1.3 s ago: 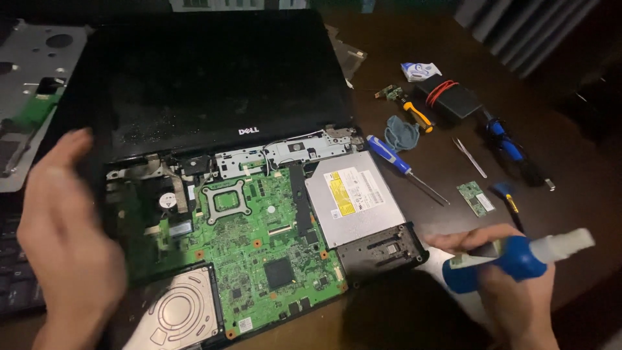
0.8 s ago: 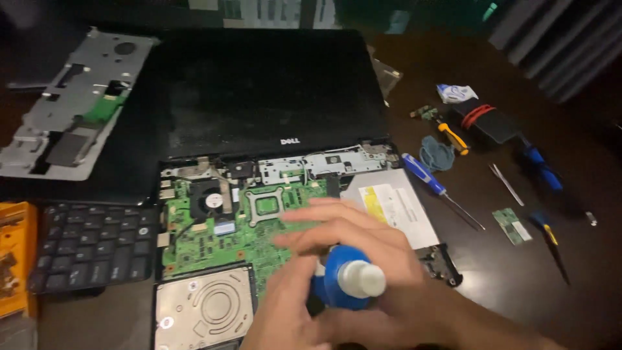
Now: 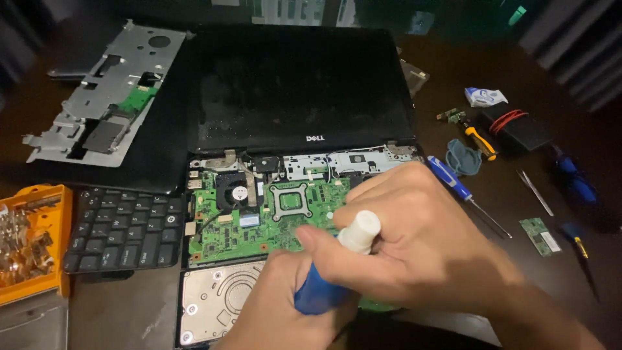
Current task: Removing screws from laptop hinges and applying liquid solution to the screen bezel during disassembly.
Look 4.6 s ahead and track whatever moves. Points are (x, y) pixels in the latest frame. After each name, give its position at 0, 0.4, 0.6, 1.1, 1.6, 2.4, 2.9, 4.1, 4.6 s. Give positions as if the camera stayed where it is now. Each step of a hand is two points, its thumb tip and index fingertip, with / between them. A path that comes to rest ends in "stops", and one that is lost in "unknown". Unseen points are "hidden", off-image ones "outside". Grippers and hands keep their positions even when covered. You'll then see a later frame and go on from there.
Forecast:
blue spray bottle with white nozzle: (328, 276) (328, 278) (312, 268) (316, 277) (314, 287) (350, 236) (344, 237) (338, 247) (305, 261)
left hand: (359, 292)/(321, 307) (391, 328)/(386, 307) (362, 293)/(326, 301) (386, 298)/(371, 288) (385, 305)/(341, 324) (362, 270)/(356, 228) (354, 260)/(349, 215) (357, 270)/(339, 222) (340, 277)/(323, 281)
right hand: (299, 233)/(388, 251) (308, 294)/(360, 261) (317, 286)/(318, 231) (334, 274)/(304, 261) (336, 294)/(304, 283) (363, 223)/(337, 199) (365, 221)/(348, 202) (360, 240)/(363, 226) (325, 262)/(325, 244)

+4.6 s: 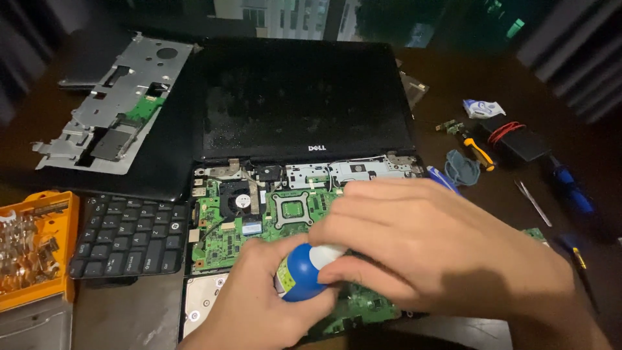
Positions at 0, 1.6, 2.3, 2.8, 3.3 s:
blue spray bottle with white nozzle: (304, 269) (329, 284) (544, 191) (534, 192) (540, 188)
left hand: (337, 285)/(322, 289) (350, 291)/(335, 269) unknown
right hand: (323, 269)/(323, 252) (346, 326)/(313, 240) (527, 189)/(559, 191) (518, 192)/(551, 203) (525, 185)/(554, 196)

